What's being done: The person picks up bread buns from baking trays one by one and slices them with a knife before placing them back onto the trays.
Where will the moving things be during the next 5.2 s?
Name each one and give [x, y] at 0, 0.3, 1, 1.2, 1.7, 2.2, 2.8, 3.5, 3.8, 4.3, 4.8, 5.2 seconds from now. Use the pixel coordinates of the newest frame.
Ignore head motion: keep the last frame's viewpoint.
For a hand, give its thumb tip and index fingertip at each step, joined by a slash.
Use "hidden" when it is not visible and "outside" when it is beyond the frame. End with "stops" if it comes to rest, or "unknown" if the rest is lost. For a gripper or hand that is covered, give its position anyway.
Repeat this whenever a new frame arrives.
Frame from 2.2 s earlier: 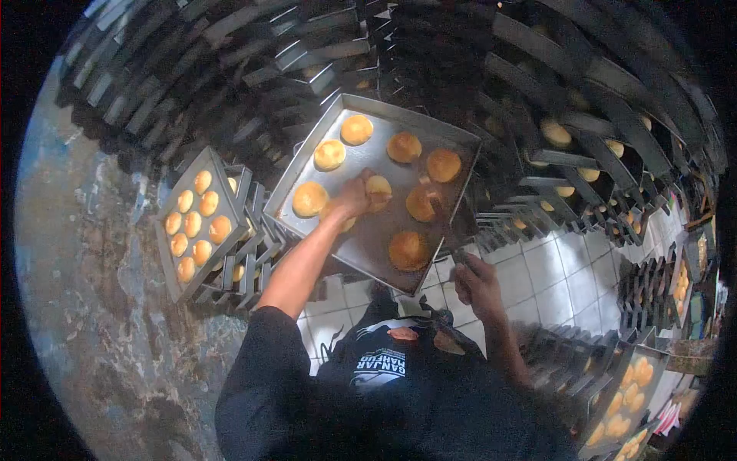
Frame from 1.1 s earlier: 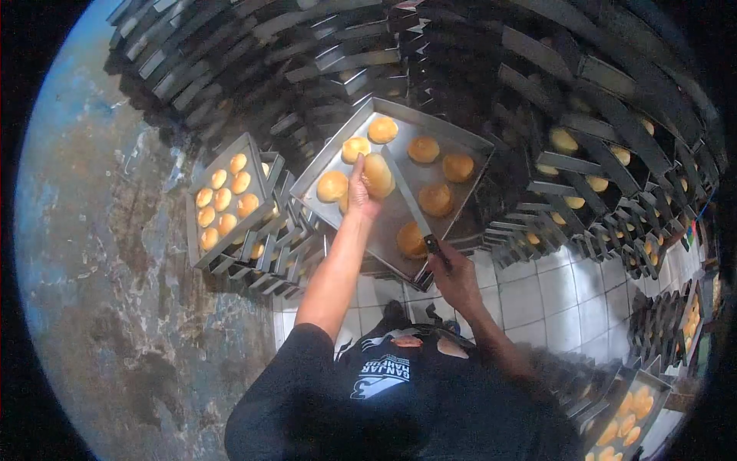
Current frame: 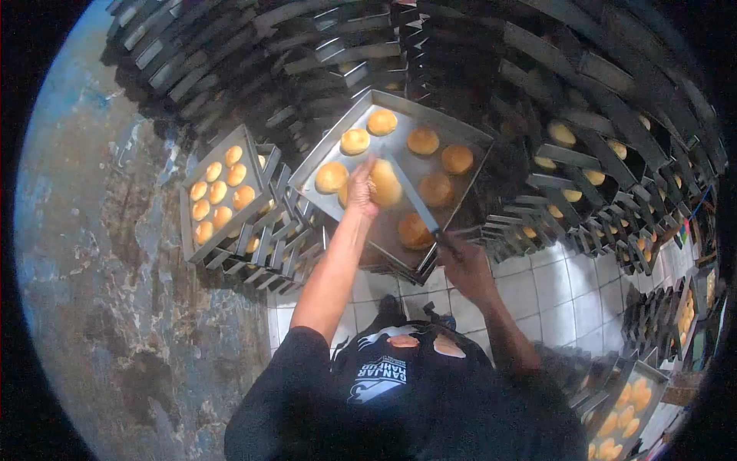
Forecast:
long bread knife with black handle: [419, 206] [418, 195] [412, 203] [424, 226] [421, 223] [440, 230] [408, 211] [408, 220] [382, 226] [364, 230] [372, 211] [390, 206]
round golden bun: [385, 183] [399, 191] [408, 205] [391, 199] [396, 195] [381, 165] [394, 165] stops
round golden bun: [332, 177] [332, 177] [332, 177] [332, 177] [332, 177] [332, 177] [332, 177] [342, 191] [330, 213] [304, 212] [305, 206] [354, 189]
left hand: [375, 158]/[380, 159] [390, 166]/[395, 169] [404, 178]/[405, 180] [391, 171]/[393, 173] [395, 169]/[397, 172] [371, 139]/[378, 145] [339, 170]/[327, 167] [332, 170]/[340, 174] [327, 192]/[327, 197] [304, 203]/[292, 198] [274, 198]/[296, 188] [324, 173]/[347, 167]
right hand: [443, 248]/[439, 232] [440, 236]/[437, 221] [441, 239]/[435, 230] [456, 262]/[450, 253] [445, 252]/[439, 242] [460, 276]/[456, 280] [428, 256]/[426, 247] [435, 265]/[430, 269] [404, 252]/[404, 248] [392, 255]/[391, 253] [397, 251]/[393, 245] [417, 261]/[415, 244]

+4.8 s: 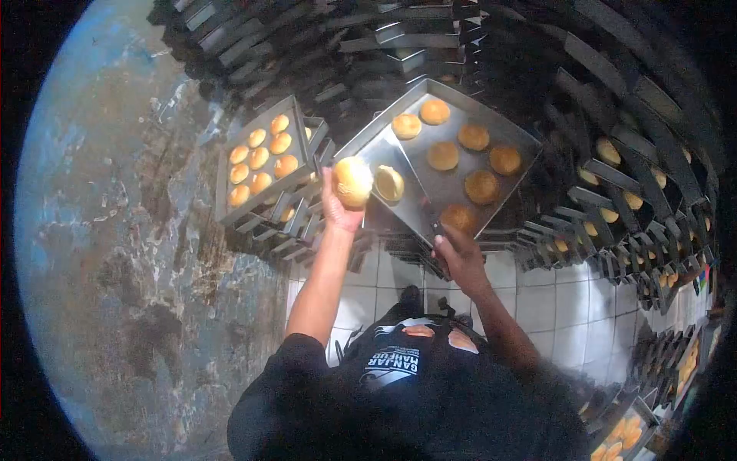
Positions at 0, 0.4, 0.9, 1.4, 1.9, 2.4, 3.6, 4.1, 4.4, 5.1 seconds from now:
long bread knife with black handle: [420, 196] [441, 193] [453, 187] [456, 203] [456, 222] [459, 177] [443, 214] [439, 208] [426, 209] [439, 206]
round golden bun: [352, 181] [405, 172] [428, 181] [426, 182] [424, 195] [439, 183] [422, 182] [433, 186] [412, 169] [379, 159]
left hand: [322, 168]/[346, 162] [378, 150]/[401, 149] [411, 156]/[425, 157] [418, 159]/[425, 160] [418, 169]/[421, 169] [410, 174]/[433, 164] [410, 160]/[413, 158] [423, 168]/[424, 165] [396, 149]/[400, 149] [375, 138]/[367, 133]
right hand: [440, 239]/[436, 234] [459, 251]/[460, 235] [469, 245]/[468, 231] [475, 252]/[475, 236] [477, 272]/[475, 257] [471, 232]/[465, 223] [457, 255]/[458, 240] [450, 246]/[450, 240] [440, 247]/[440, 233] [451, 250]/[449, 258]

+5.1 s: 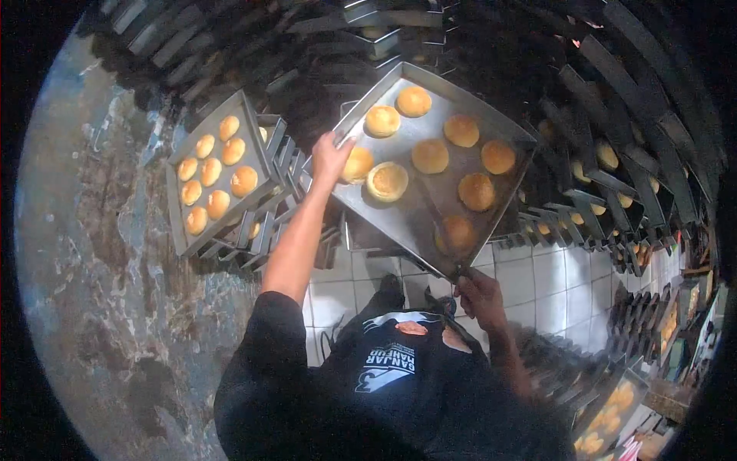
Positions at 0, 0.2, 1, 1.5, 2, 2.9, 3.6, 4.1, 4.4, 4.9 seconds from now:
long bread knife with black handle: [441, 228] [450, 225] [465, 222] [468, 239] [469, 238] [462, 257] [451, 245] [456, 260] [447, 235] [438, 243]
round golden bun: [387, 181] [392, 182] [405, 192] [416, 200] [427, 207] [426, 238] [429, 232] [419, 219] [436, 219] [415, 199]
left hand: [351, 142]/[340, 136] [401, 179]/[392, 157] [377, 173]/[396, 165] [389, 175]/[405, 171] [412, 179]/[426, 181] [429, 210]/[429, 210] [433, 202]/[433, 202] [418, 189]/[417, 189] [433, 191]/[433, 190] [396, 168]/[408, 174]
right hand: [461, 279]/[457, 285] [467, 271]/[461, 278] [480, 277]/[473, 265] [487, 296]/[481, 281] [490, 292]/[484, 284] [489, 303]/[481, 299] [472, 281]/[467, 268] [478, 296]/[471, 290] [467, 269]/[464, 257] [455, 277]/[450, 266]

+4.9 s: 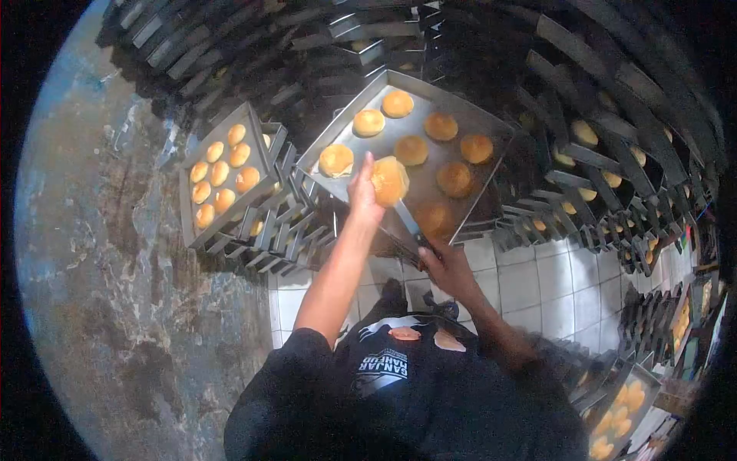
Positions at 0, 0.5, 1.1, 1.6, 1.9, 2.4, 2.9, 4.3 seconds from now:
long bread knife with black handle: [407, 218] [414, 239] [456, 216] [451, 167] [385, 207] [297, 382] [323, 376] [288, 387]
square metal baking tray of buns: [407, 161] [407, 161] [407, 161] [393, 171] [339, 280] [305, 420] [319, 419] [296, 421]
round golden bun: [410, 151] [410, 151] [410, 151] [401, 164] [343, 277] [301, 422] [315, 417] [298, 422]
round golden bun: [336, 160] [336, 160] [336, 160] [321, 183] [272, 320] outside [315, 449] [276, 457]
round golden bun: [388, 182] [375, 170] [360, 183] [359, 200] [321, 315] [315, 442] [325, 429] [305, 431]
left hand: [368, 154]/[382, 161] [347, 144]/[359, 151] [347, 205]/[333, 203] [353, 220]/[344, 232] [332, 345]/[326, 349] [344, 446]/[344, 444] [350, 427]/[350, 426] [322, 391]/[320, 385]
right hand: [425, 249]/[421, 241] [440, 277]/[436, 281] [468, 256]/[463, 269] [507, 232]/[502, 220] [466, 255]/[453, 243] [324, 388]/[326, 383] [327, 382]/[328, 374] [322, 400]/[327, 401]

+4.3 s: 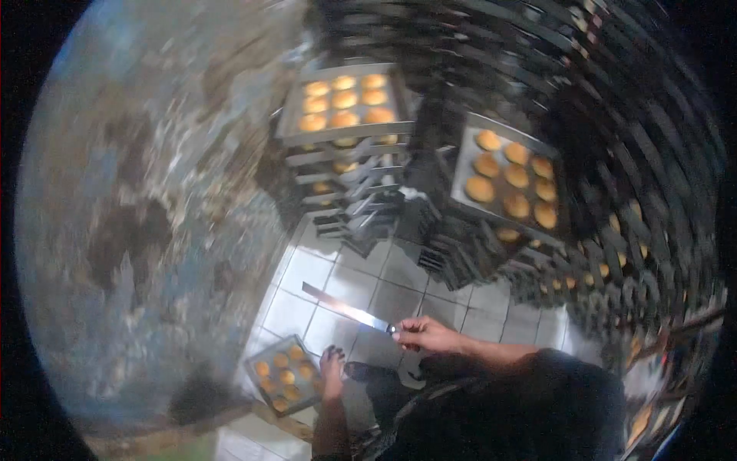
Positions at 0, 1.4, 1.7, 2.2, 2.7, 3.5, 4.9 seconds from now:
long bread knife with black handle: [355, 313] [540, 158] [543, 156] [549, 161] [552, 162] [552, 174] [535, 193]
round golden bun: [479, 189] [514, 155] [525, 142] [542, 147] [559, 151] [557, 159] [528, 161]
left hand: [337, 352]/[334, 345] [500, 145]/[502, 153] [505, 129]/[508, 135] [523, 135]/[521, 138] [544, 146]/[539, 145] [548, 156]/[537, 147] [511, 152]/[504, 149]
right hand: [396, 338]/[396, 343] [547, 189]/[542, 190] [553, 186]/[550, 177] [561, 197]/[558, 186] [565, 200]/[561, 190] [567, 206]/[563, 189] [548, 218]/[542, 207]

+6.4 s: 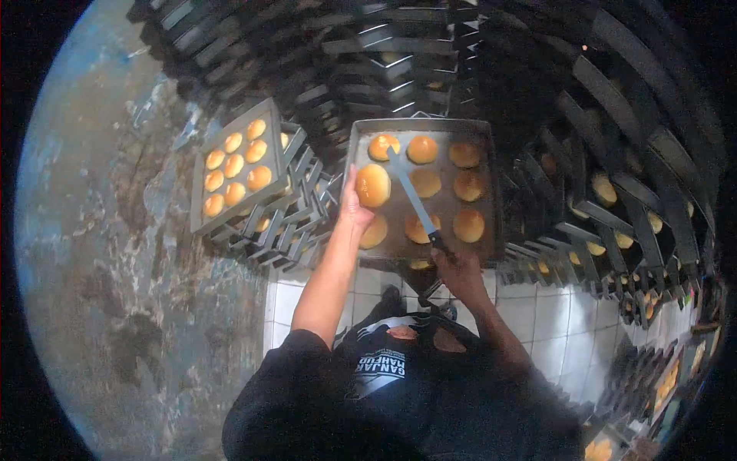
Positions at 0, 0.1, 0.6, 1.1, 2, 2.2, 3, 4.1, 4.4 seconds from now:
long bread knife with black handle: [417, 204] [409, 210] [412, 196] [411, 211] [417, 242] [399, 214] [391, 231] [454, 225] [426, 204]
round golden bun: [372, 186] [368, 187] [386, 190] [379, 197] [381, 213] [401, 217] [380, 206] [377, 197] hidden
round golden bun: [421, 227] [421, 227] [421, 227] [421, 227] [421, 227] [421, 227] [421, 227] [424, 230] [390, 198]
left hand: [352, 165]/[369, 168] [347, 165]/[364, 169] [370, 167]/[381, 170] [369, 174]/[375, 175] [375, 188]/[377, 188] [397, 196]/[397, 195] [365, 186]/[373, 189] [434, 225]/[424, 215] [374, 182]/[384, 181]
right hand: [436, 256]/[437, 240] [430, 258]/[431, 239] [431, 244]/[434, 220] [435, 251]/[434, 230] [438, 274]/[436, 250] [426, 252]/[424, 233] [396, 248]/[396, 228] [464, 266]/[465, 251] [446, 247]/[444, 237]

